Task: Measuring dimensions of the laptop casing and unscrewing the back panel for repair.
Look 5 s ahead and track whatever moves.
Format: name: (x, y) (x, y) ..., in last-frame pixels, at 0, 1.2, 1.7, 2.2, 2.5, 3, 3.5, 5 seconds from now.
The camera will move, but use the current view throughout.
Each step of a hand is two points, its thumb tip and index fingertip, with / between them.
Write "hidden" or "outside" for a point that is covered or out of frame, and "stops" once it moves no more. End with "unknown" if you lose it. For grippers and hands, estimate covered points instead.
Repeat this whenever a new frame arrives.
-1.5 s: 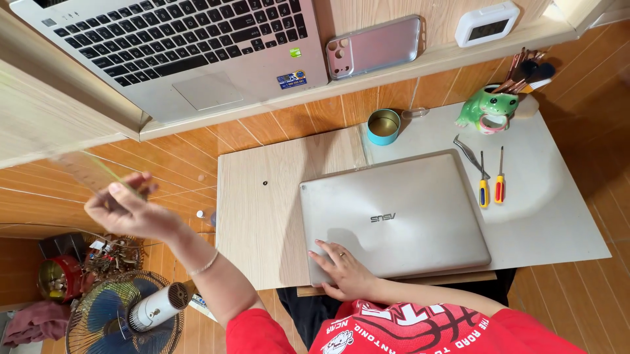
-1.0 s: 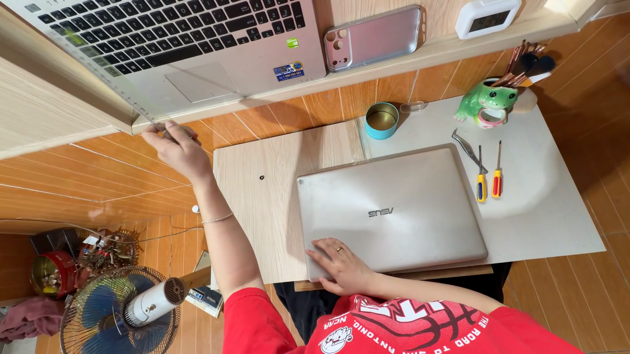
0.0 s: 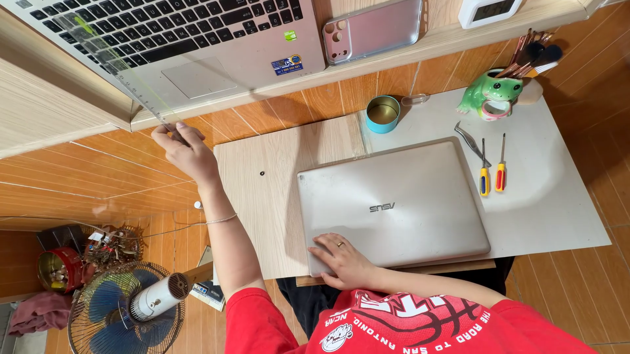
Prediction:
clear plastic ruler: (120, 74) (215, 150) (300, 223) (304, 217) (305, 216) (304, 217) (305, 216) (312, 307)
left hand: (179, 124)/(179, 126) (202, 187)/(204, 191) (287, 177)/(290, 187) (294, 172)/(295, 184) (298, 174)/(295, 187) (297, 174)/(294, 173) (300, 172)/(297, 174) (310, 255)/(309, 255)
right hand: (324, 274)/(312, 248) (323, 274)/(314, 252) (328, 268)/(324, 241) (317, 275)/(313, 246) (318, 275)/(313, 255) (322, 270)/(314, 255) (324, 270)/(315, 255) (324, 260)/(321, 256)

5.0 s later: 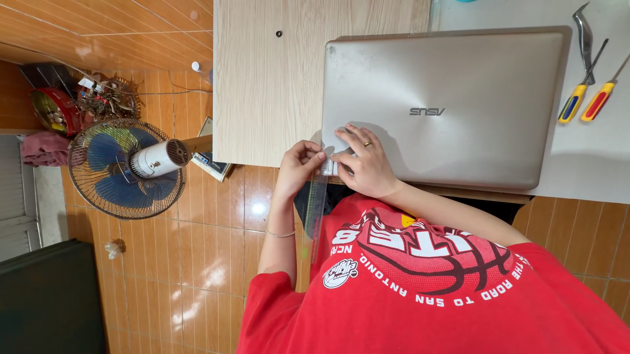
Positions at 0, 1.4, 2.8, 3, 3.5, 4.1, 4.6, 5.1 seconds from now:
clear plastic ruler: (316, 206) (414, 151) (406, 153) (406, 154) (412, 157) (496, 179) (498, 171) (523, 170)
left hand: (323, 154)/(322, 153) (339, 154)/(332, 147) (328, 152)/(321, 153) (329, 153)/(322, 152) (391, 194)/(398, 171) (479, 211)/(505, 197) (478, 194)/(504, 180) (482, 195)/(507, 179)
right hand: (339, 163)/(337, 158) (449, 161)/(457, 145) (449, 161)/(443, 151) (454, 159)/(446, 149) (460, 163)/(444, 156) (472, 152)/(436, 159) (468, 151)/(435, 158) (519, 132)/(494, 123)

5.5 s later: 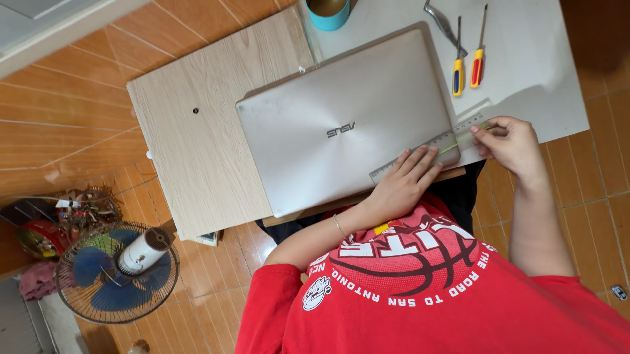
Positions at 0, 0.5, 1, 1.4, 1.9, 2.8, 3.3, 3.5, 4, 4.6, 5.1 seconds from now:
clear plastic ruler: (431, 150) (342, 144) (206, 74) (202, 83) stops
closed silver ASUS laptop: (348, 126) (348, 126) (348, 126) (348, 126) (342, 131) (335, 102) (328, 116) (336, 116) (342, 136) stops
round teal tin: (328, 12) (328, 12) (328, 12) (328, 12) (328, 12) (328, 12) (328, 12) (328, 12) (328, 12) outside (318, 47)
left hand: (421, 184)/(437, 162) (288, 163)/(295, 158) (172, 102)/(173, 101) (210, 136)/(199, 127) (266, 192)/(252, 178) (193, 143)/(197, 129) (215, 97)/(223, 108) (230, 102)/(237, 114) (248, 121)/(232, 124) (330, 28)/(332, 8) (289, 76)/(281, 51)
right hand: (474, 128)/(477, 133) (412, 115)/(410, 115) (455, 96)/(453, 90) (471, 101)/(472, 97) (427, 147)/(452, 123) (467, 75)/(469, 53) (418, 28)/(424, 40) (405, 38)/(416, 41) (403, 60)/(420, 49) (341, 67)/(348, 54) (331, 72)/(344, 68)

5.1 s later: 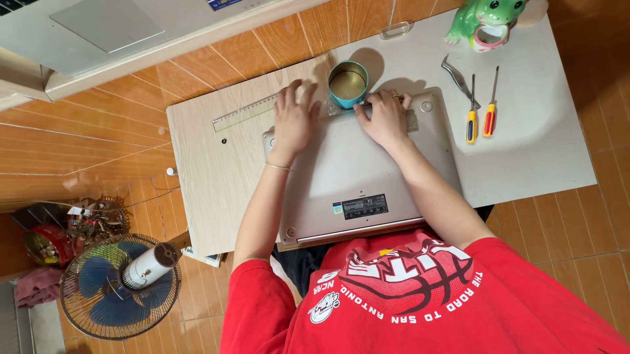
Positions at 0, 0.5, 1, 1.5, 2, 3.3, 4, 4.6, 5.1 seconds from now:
closed silver ASUS laptop: (361, 167) (363, 170) (361, 157) (363, 155) (365, 149) (363, 143) stops
red and yellow screwdriver: (491, 109) (491, 109) (491, 109) (491, 109) (491, 109) (494, 106) (412, 171) (315, 164) (282, 148)
left hand: (320, 106)/(316, 84) (275, 137)/(269, 128) (288, 77)/(284, 73) (361, 58)/(346, 81) (343, 77)/(336, 77) (380, 210)/(380, 182) (378, 212)/(378, 183) (324, 174)/(321, 157) (307, 138)/(297, 146)
right hand: (357, 106)/(369, 104) (348, 112)/(365, 106) (344, 105)/(370, 87) (346, 102)/(370, 85) (348, 97)/(373, 82) (477, 111)/(504, 105) (421, 176)/(412, 165) (328, 172)/(326, 161) (325, 164)/(322, 158)

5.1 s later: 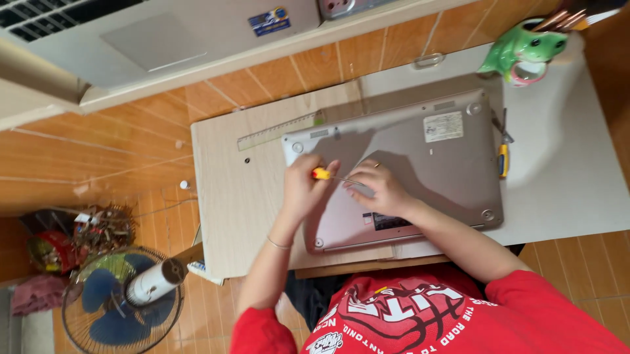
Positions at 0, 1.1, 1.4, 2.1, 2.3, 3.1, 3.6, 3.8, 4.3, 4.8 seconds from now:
red and yellow screwdriver: (325, 175) (289, 120) (258, 188) (254, 165) (264, 164) (272, 168) (271, 161) (272, 159) (227, 156) (239, 147)
small clear plastic case: (428, 61) (303, 103) (260, 166) (266, 165) stops
left hand: (337, 163)/(325, 169) (292, 119)/(295, 107) (257, 178)/(256, 175) (263, 151)/(267, 146) (274, 149)/(277, 140) (277, 153)/(284, 152) (275, 150)/(280, 148) (275, 148)/(279, 148) (233, 160)/(228, 150) (238, 157)/(242, 146)
right hand: (351, 189)/(349, 183) (348, 190)/(349, 187) (346, 191)/(344, 187) (346, 193)/(347, 191) (346, 194)/(347, 190) (339, 197)/(338, 193) (339, 194)/(338, 192) (339, 195)/(338, 191) (343, 196)/(338, 188) (341, 197)/(333, 185)

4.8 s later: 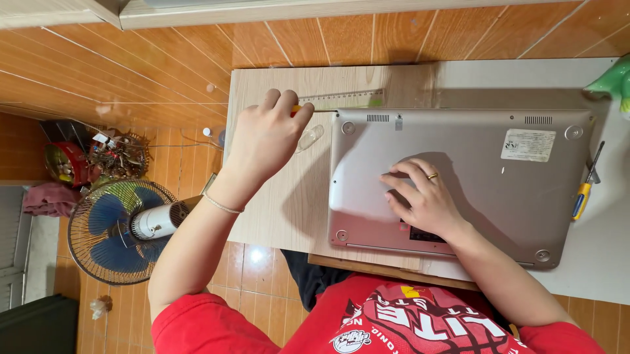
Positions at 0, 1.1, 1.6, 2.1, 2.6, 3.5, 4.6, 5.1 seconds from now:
red and yellow screwdriver: (301, 109) hidden (330, 108) (331, 111) (331, 114) (328, 112) (306, 118) (284, 136)
left hand: (294, 120)/(302, 110) (326, 103)/(323, 104) (330, 98)/(318, 95) (316, 106)/(326, 101) (326, 106)/(315, 103) (318, 109)/(317, 107) (303, 104)/(285, 119) (275, 142)/(273, 135)

